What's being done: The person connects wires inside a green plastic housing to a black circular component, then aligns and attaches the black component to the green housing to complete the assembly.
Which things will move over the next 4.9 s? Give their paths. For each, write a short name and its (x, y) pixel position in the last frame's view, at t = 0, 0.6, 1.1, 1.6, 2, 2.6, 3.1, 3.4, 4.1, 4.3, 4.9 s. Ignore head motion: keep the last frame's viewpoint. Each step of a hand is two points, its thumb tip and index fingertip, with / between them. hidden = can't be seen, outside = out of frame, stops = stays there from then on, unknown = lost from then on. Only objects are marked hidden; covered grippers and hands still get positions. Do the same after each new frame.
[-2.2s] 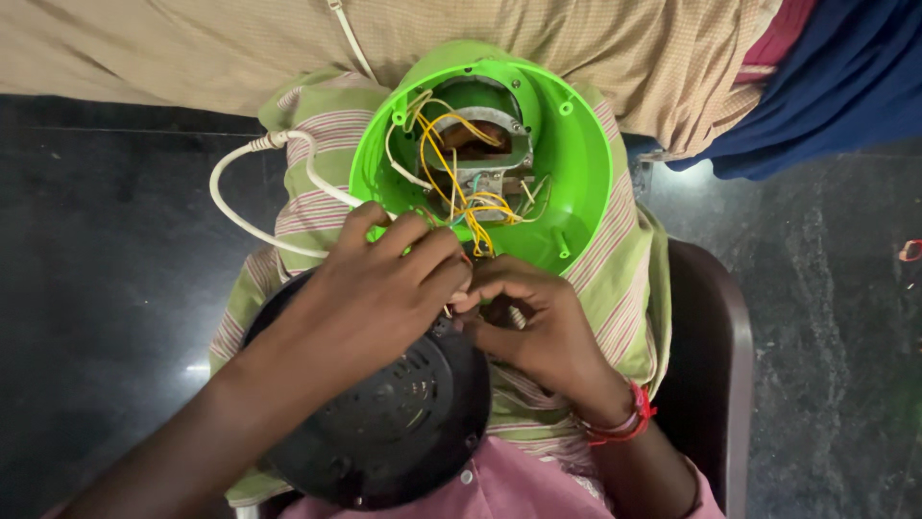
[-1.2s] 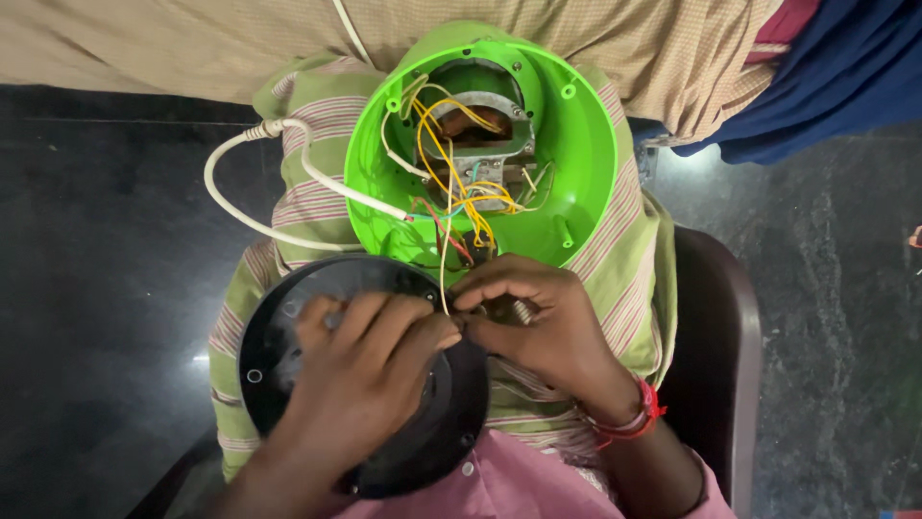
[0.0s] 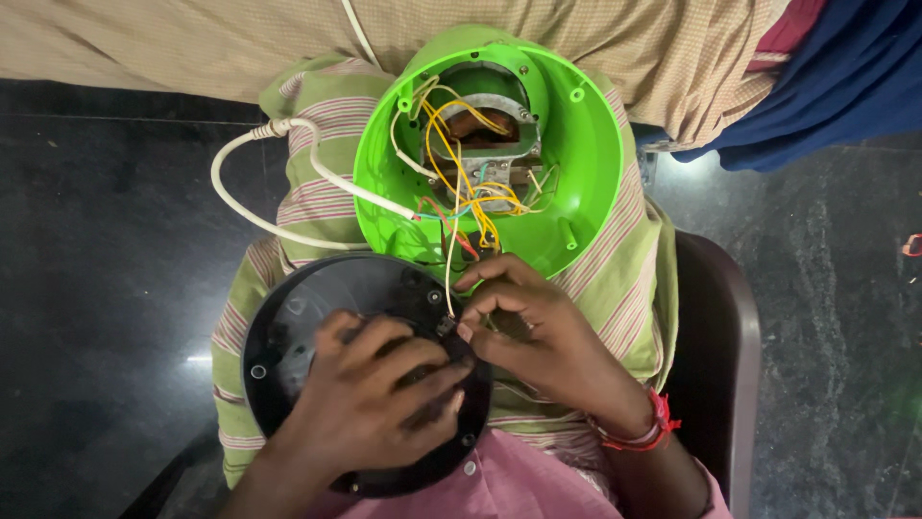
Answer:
left hand: (455, 397)/(460, 368) (448, 339)/(417, 296) (452, 347)/(439, 309) (439, 332)/(443, 321) (440, 331)/(444, 324) (434, 324)/(439, 321) (439, 324)/(436, 326) (440, 326)/(433, 320) (438, 326)/(435, 329) (438, 326)/(433, 339) (403, 307)/(421, 316)
right hand: (468, 343)/(469, 331) (471, 341)/(474, 319) (475, 317)/(470, 301) (472, 325)/(469, 303) (469, 324)/(467, 303) (466, 324)/(462, 304) (463, 352)/(464, 317) (468, 348)/(471, 320) (463, 325)/(462, 301) (462, 318)/(467, 298) (464, 301)/(445, 291)

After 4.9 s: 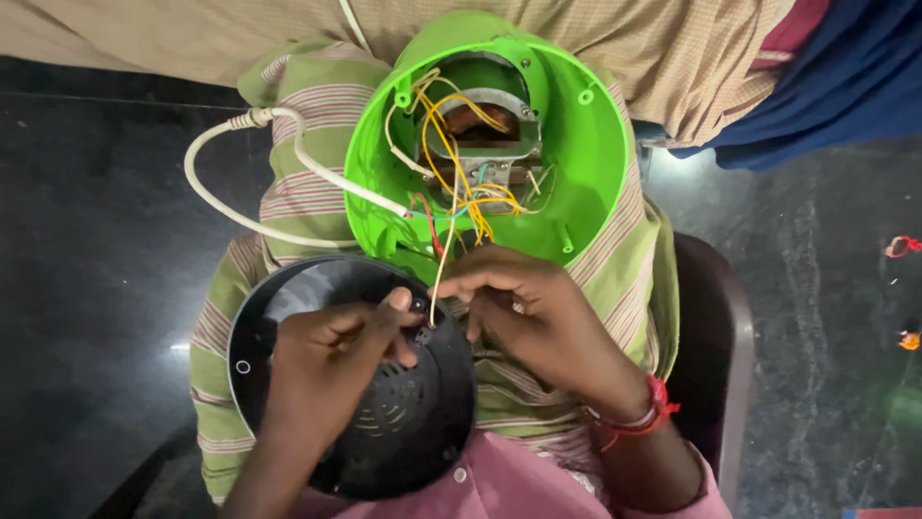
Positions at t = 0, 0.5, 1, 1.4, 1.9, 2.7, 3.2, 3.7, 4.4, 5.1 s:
left hand: (395, 308)/(414, 317) (415, 320)/(420, 334) (412, 338)/(412, 322) (427, 345)/(420, 331) (436, 357)/(431, 338) (433, 308)/(425, 340) (435, 312)/(447, 308) (424, 316)/(438, 308) (408, 321)/(424, 327) (422, 343)/(429, 347)
right hand: (459, 303)/(440, 293) (436, 301)/(441, 300) (442, 303)/(439, 299) (440, 297)/(442, 297) (434, 294)/(440, 293) (451, 345)/(449, 317) (453, 347)/(460, 319) (453, 337)/(452, 317) (460, 353)/(457, 324) (454, 360)/(445, 317)

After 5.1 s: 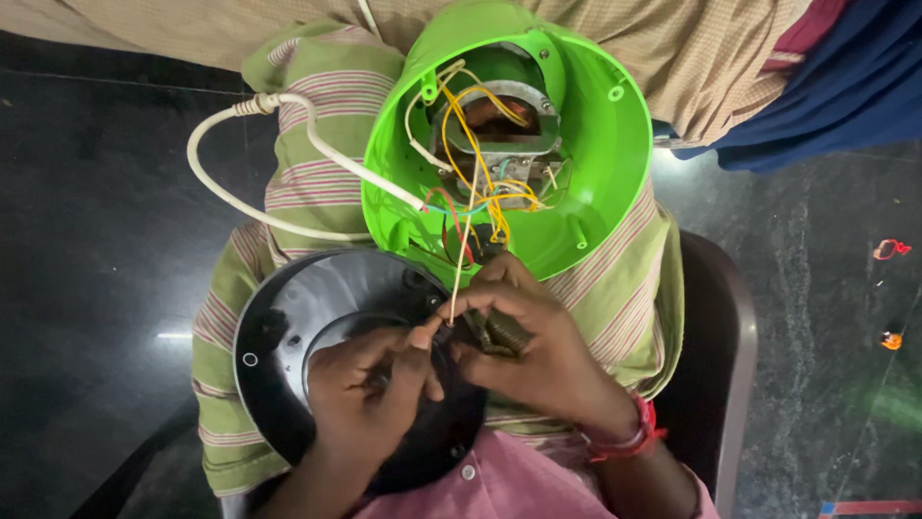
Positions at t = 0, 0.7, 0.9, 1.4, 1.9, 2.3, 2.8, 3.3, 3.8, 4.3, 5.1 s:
left hand: (424, 338)/(429, 343) (406, 319)/(429, 322) (398, 312)/(419, 322) (393, 314)/(419, 329) (388, 313)/(418, 325) (388, 313)/(416, 327) (386, 309)/(411, 322) (393, 309)/(412, 328) (395, 314)/(419, 328) (394, 312)/(418, 328) (402, 315)/(425, 327)
right hand: (456, 356)/(449, 312) (452, 346)/(464, 281) (435, 375)/(445, 308) (422, 366)/(435, 309) (420, 363)/(435, 312) (424, 356)/(440, 325) (422, 351)/(455, 326) (419, 349)/(460, 331) (456, 321)/(456, 303) (455, 320)/(450, 301) (461, 323)/(451, 311)

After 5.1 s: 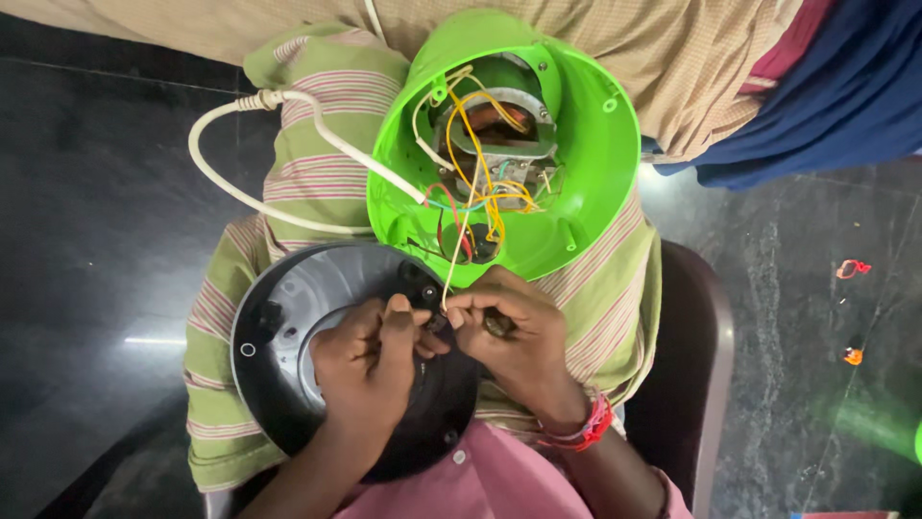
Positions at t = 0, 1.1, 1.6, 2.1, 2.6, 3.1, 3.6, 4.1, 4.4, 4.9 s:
black round vented base cover: (356, 362) (356, 361) (357, 361) (356, 362) (356, 362) (354, 357) (368, 351) (365, 354) (355, 352) (320, 331)
thin white wire: (462, 234) (459, 234) (461, 234) (458, 235) (458, 236) (490, 223) stops
left hand: (403, 304)/(424, 318) (401, 300)/(419, 321) (404, 303)/(419, 325) (403, 304)/(421, 321) (400, 305)/(420, 321) (306, 319)/(327, 311) (202, 364)/(204, 335) (257, 349)/(235, 390) (239, 352)/(225, 390) (198, 350)/(208, 391)
right hand: (460, 316)/(452, 303) (455, 314)/(450, 305) (455, 317)/(448, 305) (454, 315)/(449, 306) (453, 315)/(447, 306) (443, 345)/(470, 303) (559, 262)/(566, 269) (499, 284)/(503, 255) (479, 314)/(474, 286) (465, 271)/(479, 239)

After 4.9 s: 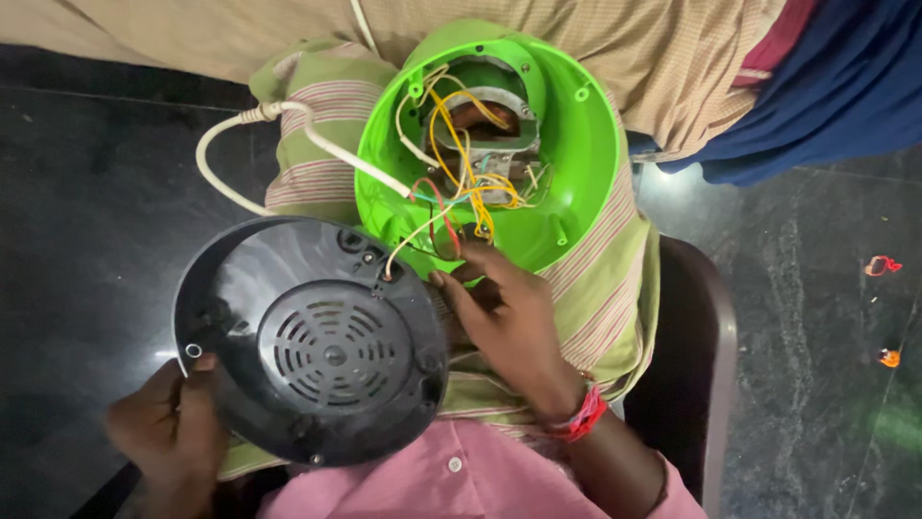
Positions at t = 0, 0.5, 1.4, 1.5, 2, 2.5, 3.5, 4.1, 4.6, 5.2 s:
black round vented base cover: (313, 342) (321, 347) (331, 366) (335, 370) (336, 368) (342, 365) (348, 360) (350, 357) (335, 387) (342, 393)
thin red wire: (445, 216) (450, 223) (451, 222) (449, 224) (450, 228) (457, 228) hidden (473, 207) (456, 210) (456, 210)
left hand: (202, 360)/(213, 400) (213, 366)/(208, 398) (230, 397)/(216, 406) (226, 396)/(220, 399) (233, 391)/(228, 398) (239, 387)/(229, 399) (251, 380)/(223, 404) (248, 387)/(236, 344) (261, 393)/(207, 317) outside/(316, 388)
right hand: (443, 280)/(456, 249) (461, 272)/(461, 253) (466, 220)/(458, 210) (464, 225)/(456, 213) (464, 242)/(456, 213) (443, 269)/(422, 226) (338, 294)/(311, 277) (572, 264)/(562, 234) (465, 301)/(451, 273) (449, 292)/(442, 279)

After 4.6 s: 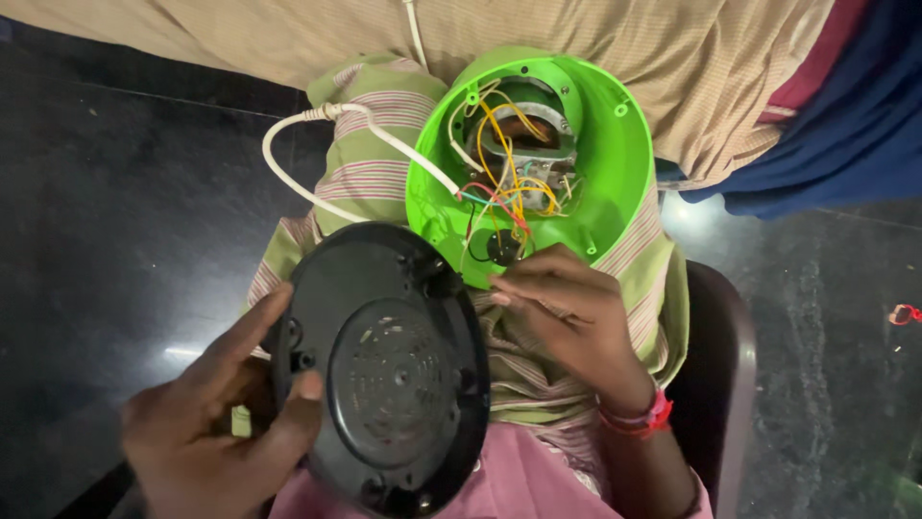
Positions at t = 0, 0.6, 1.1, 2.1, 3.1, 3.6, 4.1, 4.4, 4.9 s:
black round vented base cover: (383, 371) (403, 372) (379, 343) (382, 312) (385, 317) (388, 317) (387, 336) (374, 356) (398, 364)
left hand: (311, 372)/(269, 294) (271, 507)/(370, 368) (233, 444)/(347, 330) (414, 374)/(400, 332) (434, 369)/(401, 349) (435, 388)/(412, 346) (306, 440)/(327, 320) (291, 306)/(371, 241) (282, 302)/(384, 231)
right hand: (506, 300)/(496, 272) (490, 291)/(485, 278) (500, 297)/(486, 280) (468, 277)/(461, 260) (472, 270)/(498, 239) (465, 276)/(485, 250) (459, 286)/(472, 270) (459, 287)/(474, 275) (470, 284)/(460, 275)

